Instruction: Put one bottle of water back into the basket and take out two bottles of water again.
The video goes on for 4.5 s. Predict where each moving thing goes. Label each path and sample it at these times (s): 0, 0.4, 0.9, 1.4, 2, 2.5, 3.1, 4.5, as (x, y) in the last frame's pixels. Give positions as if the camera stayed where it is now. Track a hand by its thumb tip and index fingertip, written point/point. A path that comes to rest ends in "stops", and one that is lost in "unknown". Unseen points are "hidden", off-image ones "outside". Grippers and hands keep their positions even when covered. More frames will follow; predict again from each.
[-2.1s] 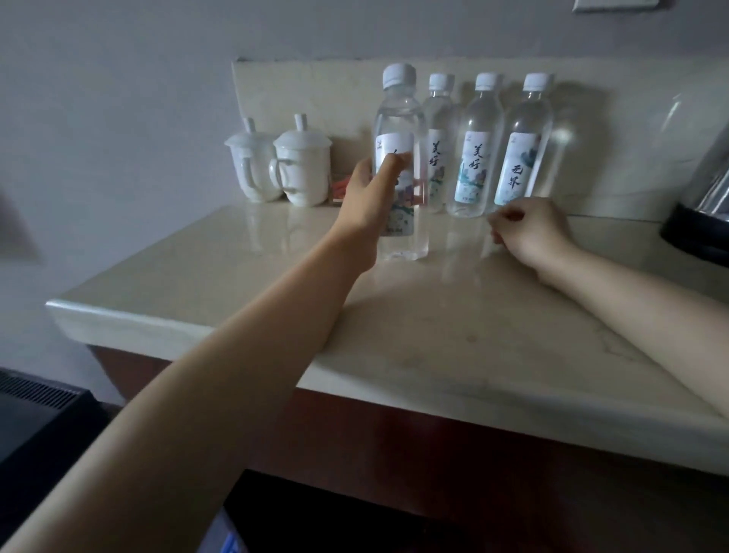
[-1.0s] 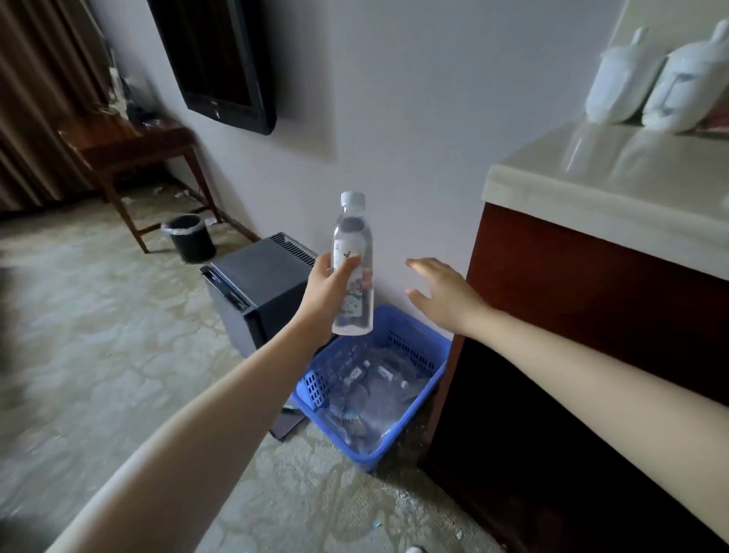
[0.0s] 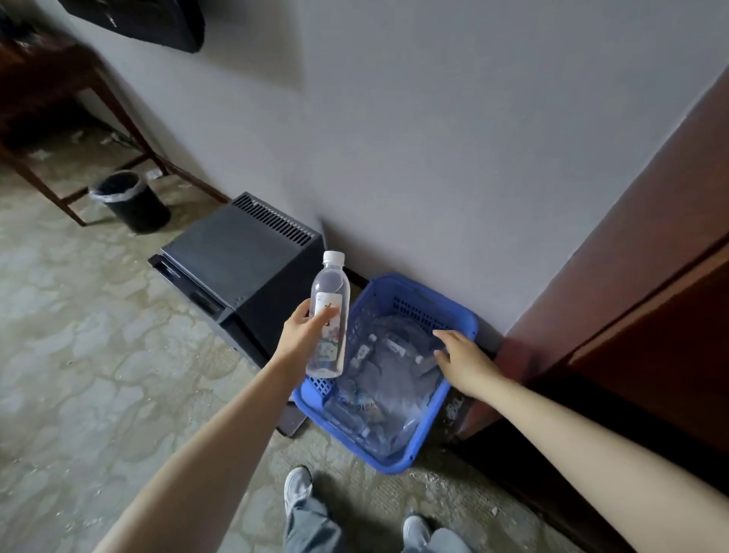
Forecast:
clear water bottle with white cap: (329, 318) (294, 304) (290, 306) (313, 362) (339, 362) (349, 359) (354, 356) (345, 361)
clear water bottle with white cap: (345, 417) (345, 417) (345, 417) (345, 417) (345, 417) (344, 413) (358, 405) (360, 372)
left hand: (337, 307)/(334, 306) (303, 300)/(307, 297) (295, 305)/(301, 299) (319, 362)/(321, 358) (342, 362)/(343, 358) (351, 360)/(353, 354) (357, 357)/(358, 350) (348, 364)/(352, 356)
right hand: (435, 348)/(434, 329) (393, 356)/(401, 341) (378, 384)/(387, 374) (370, 417)/(378, 411) (353, 417)/(353, 425) (356, 403)/(352, 414) (356, 393)/(373, 404) (351, 375)/(360, 370)

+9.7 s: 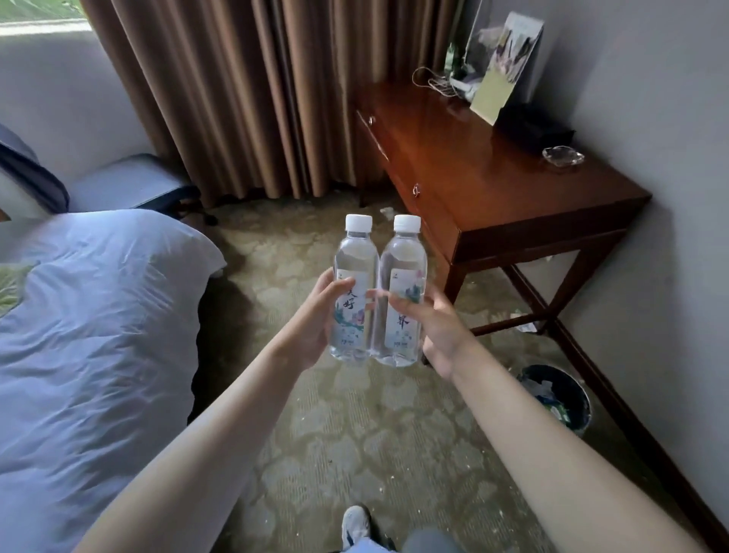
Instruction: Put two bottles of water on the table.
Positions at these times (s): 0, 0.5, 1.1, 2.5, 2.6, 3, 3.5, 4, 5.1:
clear water bottle with white cap: (354, 292) (358, 193) (418, 131) (590, 122) (596, 122) (602, 123) (597, 122) (596, 125) (593, 130)
clear water bottle with white cap: (401, 294) (390, 198) (439, 132) (597, 132) (603, 133) (613, 135) (610, 134) (609, 136) (606, 141)
left hand: (355, 282)/(360, 270) (361, 192)/(367, 189) (422, 139)/(424, 135) (583, 147)/(600, 141) (587, 148)/(606, 142) (594, 147)/(612, 142) (588, 146)/(605, 139) (586, 149)/(603, 143) (556, 192)/(572, 199)
right hand: (385, 294)/(400, 275) (383, 211)/(398, 201) (433, 149)/(448, 146) (584, 149)/(610, 154) (589, 149)/(615, 156) (596, 153)/(624, 156) (593, 154)/(623, 151) (592, 157)/(621, 154) (560, 236)/(573, 249)

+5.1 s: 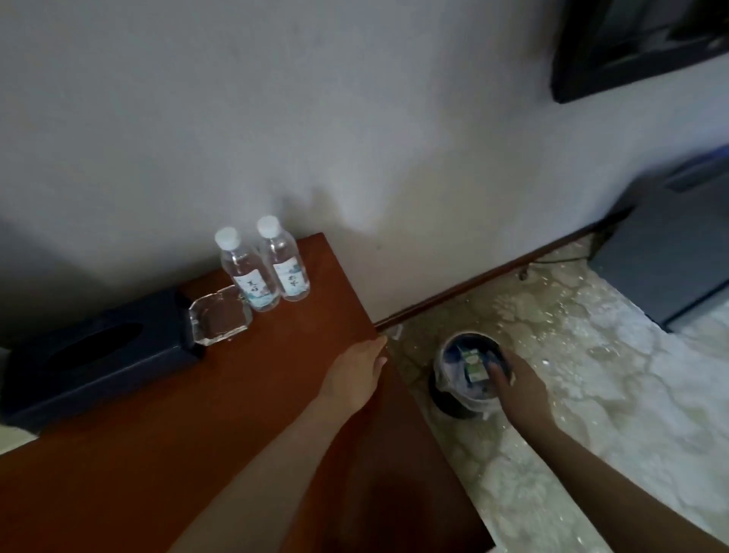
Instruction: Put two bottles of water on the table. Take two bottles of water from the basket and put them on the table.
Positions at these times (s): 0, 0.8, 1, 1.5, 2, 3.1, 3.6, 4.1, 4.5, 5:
left hand: (381, 351)/(383, 328) (655, 453)/(650, 411) outside outside outside outside outside outside outside outside
right hand: (494, 364)/(499, 348) outside outside outside outside outside outside outside outside outside

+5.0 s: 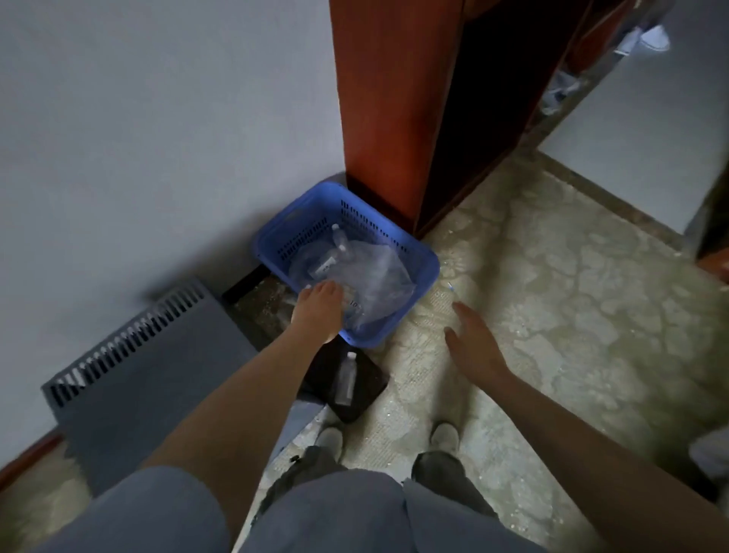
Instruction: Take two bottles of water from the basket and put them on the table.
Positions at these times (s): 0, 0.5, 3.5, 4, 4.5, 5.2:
clear water bottle with white cap: (318, 279) (318, 279) (318, 279) (318, 279) (321, 279) (337, 278)
clear water bottle with white cap: (325, 266) (325, 266) (325, 266) (319, 261) (314, 257) (340, 263)
left hand: (338, 310)/(337, 282) (337, 316)/(325, 299) unknown
right hand: (446, 329)/(454, 304) (481, 280)/(476, 258) unknown

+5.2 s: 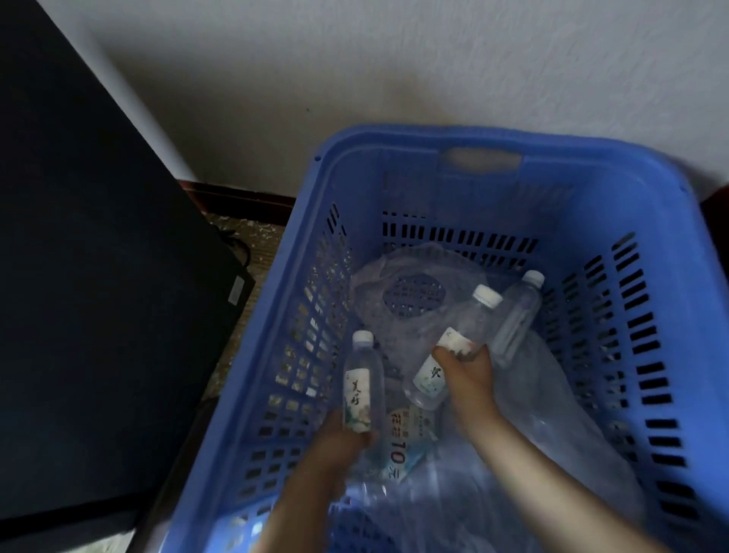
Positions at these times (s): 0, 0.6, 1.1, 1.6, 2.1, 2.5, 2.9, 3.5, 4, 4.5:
clear water bottle with white cap: (363, 399) (494, 166) hidden hidden hidden hidden hidden hidden hidden hidden
clear water bottle with white cap: (452, 350) outside hidden hidden hidden hidden hidden hidden hidden hidden

